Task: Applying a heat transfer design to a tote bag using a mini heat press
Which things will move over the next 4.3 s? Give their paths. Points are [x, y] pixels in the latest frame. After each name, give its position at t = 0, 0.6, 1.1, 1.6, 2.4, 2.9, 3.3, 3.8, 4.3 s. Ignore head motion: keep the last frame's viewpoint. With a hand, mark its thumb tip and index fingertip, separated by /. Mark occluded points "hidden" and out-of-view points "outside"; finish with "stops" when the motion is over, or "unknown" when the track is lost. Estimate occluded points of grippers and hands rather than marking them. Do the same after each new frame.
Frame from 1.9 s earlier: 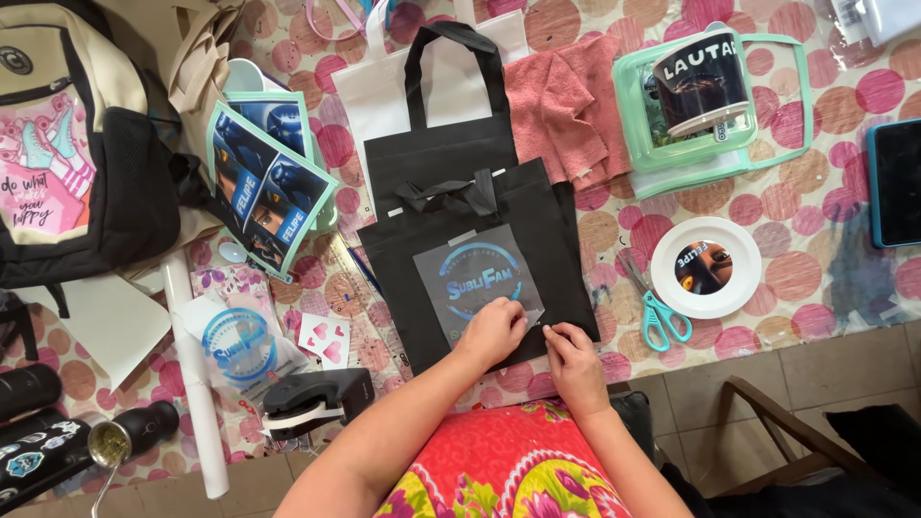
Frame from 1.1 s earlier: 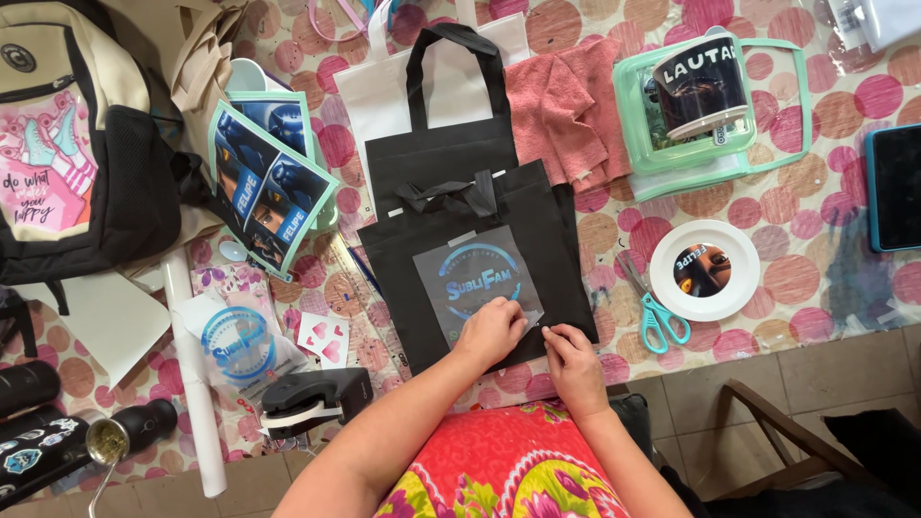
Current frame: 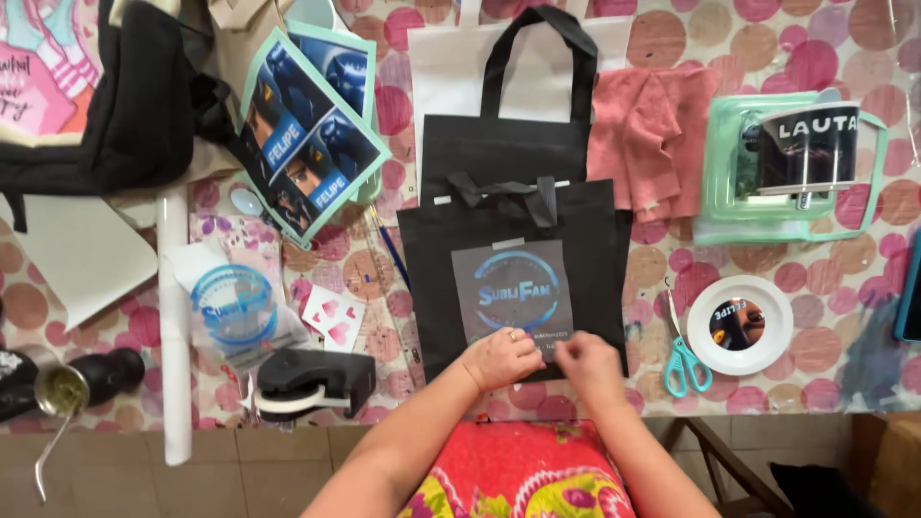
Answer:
left hand: [543, 363]/[536, 360] [527, 363]/[532, 355] [529, 362]/[534, 355] [527, 361]/[522, 362] [525, 360]/[537, 356] [559, 368]/[552, 344] [556, 352]/[547, 346] [548, 342]/[540, 341] [548, 340]/[540, 340]
right hand: [556, 344]/[568, 353] [548, 341]/[556, 348] [555, 335]/[564, 342] [528, 341]/[538, 346] [577, 352]/[597, 345] [576, 368]/[573, 356] [580, 365]/[575, 347] [577, 363]/[577, 345] [573, 362]/[574, 347]

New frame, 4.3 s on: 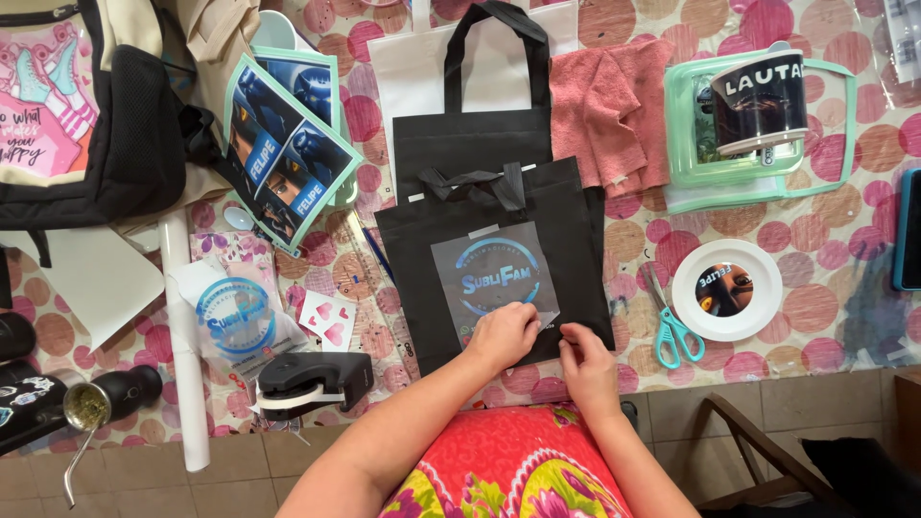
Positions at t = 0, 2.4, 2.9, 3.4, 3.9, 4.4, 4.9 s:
black tote bag with taped-on blue logo transfer film: [494, 269] outside outside outside outside outside outside
left hand: [537, 323]/[530, 324] outside outside outside outside outside outside

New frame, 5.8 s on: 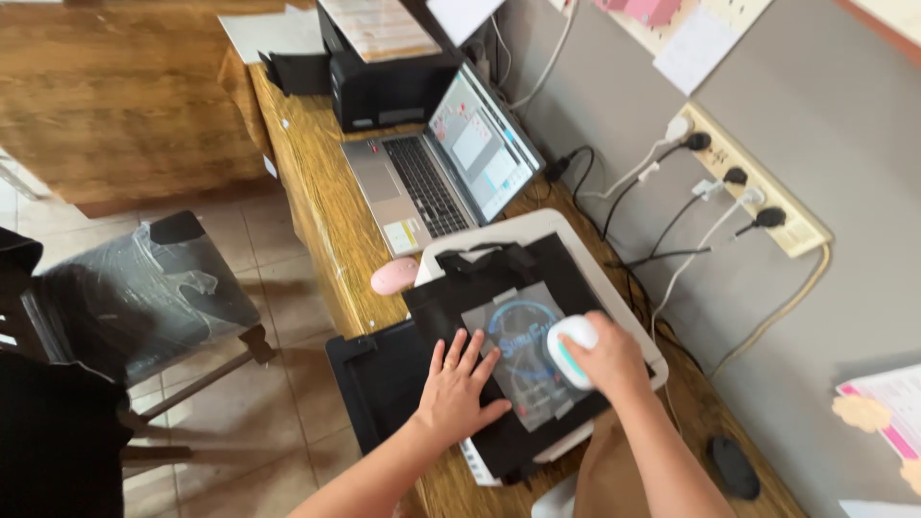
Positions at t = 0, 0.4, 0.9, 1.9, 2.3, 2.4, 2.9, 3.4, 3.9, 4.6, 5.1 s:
white and teal mini heat press: [576, 350] [575, 352] [572, 357] [545, 373] [537, 381] [537, 382] [533, 382] [531, 381] [552, 359] [583, 344] [643, 322]
right hand: [562, 337]/[585, 322] [561, 337]/[586, 320] [559, 344]/[581, 329] [528, 359]/[556, 347] [522, 369]/[552, 351] [520, 371]/[551, 352] [518, 372]/[546, 359] [517, 370]/[547, 354] [535, 343]/[562, 338] [570, 327]/[597, 325] [638, 308]/[671, 296]

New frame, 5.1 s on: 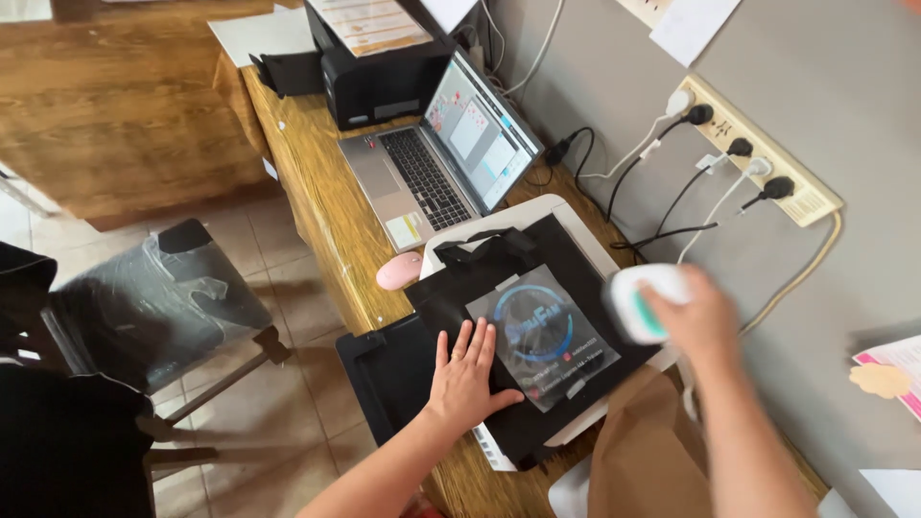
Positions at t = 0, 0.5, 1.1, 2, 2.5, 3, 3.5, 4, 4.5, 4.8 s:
white and teal mini heat press: [648, 302] [735, 329] [828, 459] [763, 443] [780, 440] stops
left hand: [523, 396]/[490, 328] [524, 396]/[510, 334] [552, 392]/[547, 392] [558, 396]/[552, 396] [553, 394]/[549, 398] [549, 390]/[544, 393] [545, 381]/[542, 382] [546, 384]/[541, 382] [559, 393]/[552, 392] [466, 375]/[417, 343]
right hand: [643, 288]/[676, 274] [727, 308]/[755, 302] [809, 423]/[851, 428] [755, 436]/[776, 428] [720, 373]/[736, 356] [576, 438]/[565, 422] [567, 440]/[566, 416] [563, 444]/[565, 407] [580, 425]/[571, 409] [584, 408]/[570, 396]

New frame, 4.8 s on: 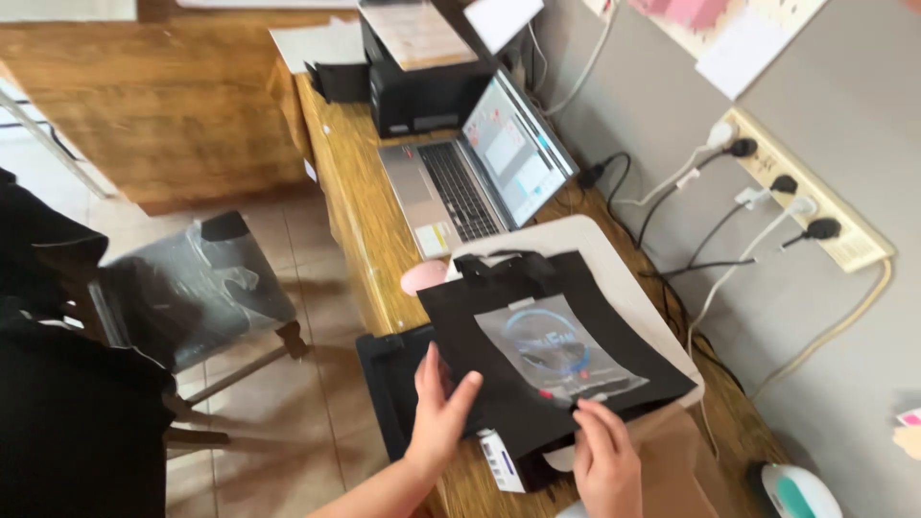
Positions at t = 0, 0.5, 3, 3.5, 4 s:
black tote bag with taped-on blue logo transfer film: [551, 350] [512, 391] hidden hidden hidden
left hand: [472, 381]/[428, 344] [433, 407]/[442, 380] unknown
right hand: [590, 428]/[576, 414] [549, 481]/[561, 490] unknown

